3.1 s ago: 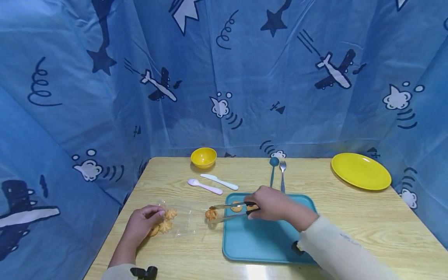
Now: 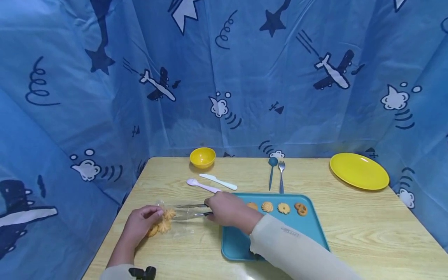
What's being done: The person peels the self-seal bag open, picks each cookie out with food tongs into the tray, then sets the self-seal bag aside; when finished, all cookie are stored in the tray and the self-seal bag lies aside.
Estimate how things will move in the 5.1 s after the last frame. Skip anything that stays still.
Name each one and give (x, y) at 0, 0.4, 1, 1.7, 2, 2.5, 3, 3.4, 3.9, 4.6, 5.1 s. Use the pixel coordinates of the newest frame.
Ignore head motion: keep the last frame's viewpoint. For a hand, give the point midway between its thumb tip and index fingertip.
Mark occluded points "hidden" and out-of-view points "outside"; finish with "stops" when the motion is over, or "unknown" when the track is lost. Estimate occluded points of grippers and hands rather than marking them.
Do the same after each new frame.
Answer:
metal tongs with black handle: (193, 212) (187, 210) (196, 212) (210, 212) (212, 213) (214, 213) (260, 218) (265, 227) (265, 226) (264, 229) (266, 233)
ridged swirl cookie: (169, 214) (169, 214) (179, 215) (192, 215) (192, 215) (193, 215) (235, 218) (240, 227) (242, 224) (241, 231) (240, 231)
right hand: (209, 210) (202, 210) (211, 212) (224, 213) (224, 212) (227, 214) (268, 218) (272, 226) (273, 226) (272, 229) (273, 234)

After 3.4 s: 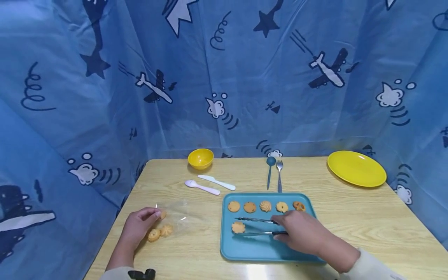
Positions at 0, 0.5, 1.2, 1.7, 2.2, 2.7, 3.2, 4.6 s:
metal tongs with black handle: (263, 226) (263, 226) (262, 229) (264, 233) (259, 225) (214, 217) (189, 222) (195, 221)
ridged swirl cookie: (166, 230) (166, 230) (166, 230) (166, 230) (166, 230) (166, 230) (166, 230) (177, 226)
right hand: (270, 225) (271, 225) (270, 229) (271, 233) (265, 224) (227, 216) (204, 218) (213, 219)

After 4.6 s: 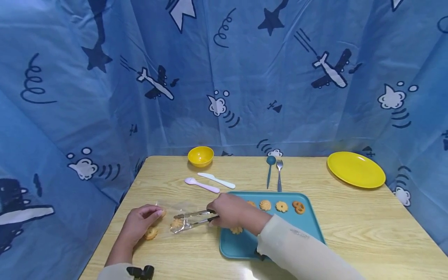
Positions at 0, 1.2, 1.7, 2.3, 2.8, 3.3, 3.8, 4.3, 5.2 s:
metal tongs with black handle: (195, 219) (284, 226) (282, 227) (226, 217) (195, 212) (184, 213) (179, 213) (186, 215) (203, 217)
ridged swirl cookie: (177, 224) (257, 225) stops
flat scalloped cookie: (162, 212) (162, 212) (162, 212) (162, 212) (162, 212) (162, 212) (161, 212) (166, 215) (182, 217)
right hand: (213, 217) (292, 225) (289, 227) (239, 217) (209, 214) (199, 215) (194, 215) (202, 217) (217, 219)

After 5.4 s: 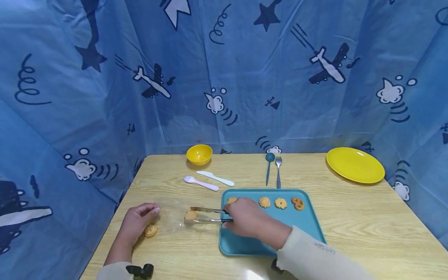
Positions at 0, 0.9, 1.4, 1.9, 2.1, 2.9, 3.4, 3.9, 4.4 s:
metal tongs with black handle: (211, 215) (280, 220) (302, 227) (303, 230) (296, 225) (217, 214) (186, 218) (177, 220) (174, 223)
flat scalloped cookie: (190, 215) (251, 215) (274, 221) stops
right hand: (225, 218) (286, 222) (310, 233) (311, 235) (303, 230) (230, 216) (204, 216) (194, 219) (193, 221)

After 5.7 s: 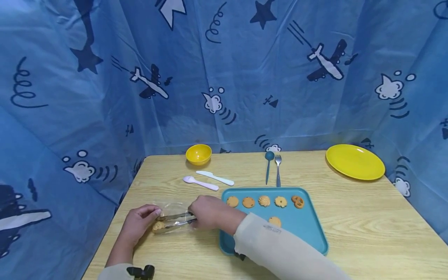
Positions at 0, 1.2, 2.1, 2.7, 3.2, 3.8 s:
metal tongs with black handle: (179, 221) (254, 218) (323, 221) (326, 225) (327, 219) (345, 201)
ridged ring cookie: (159, 227) (230, 221) (293, 219) (295, 222) stops
right hand: (195, 219) (264, 215) (331, 226) (333, 230) (333, 224) (350, 212)

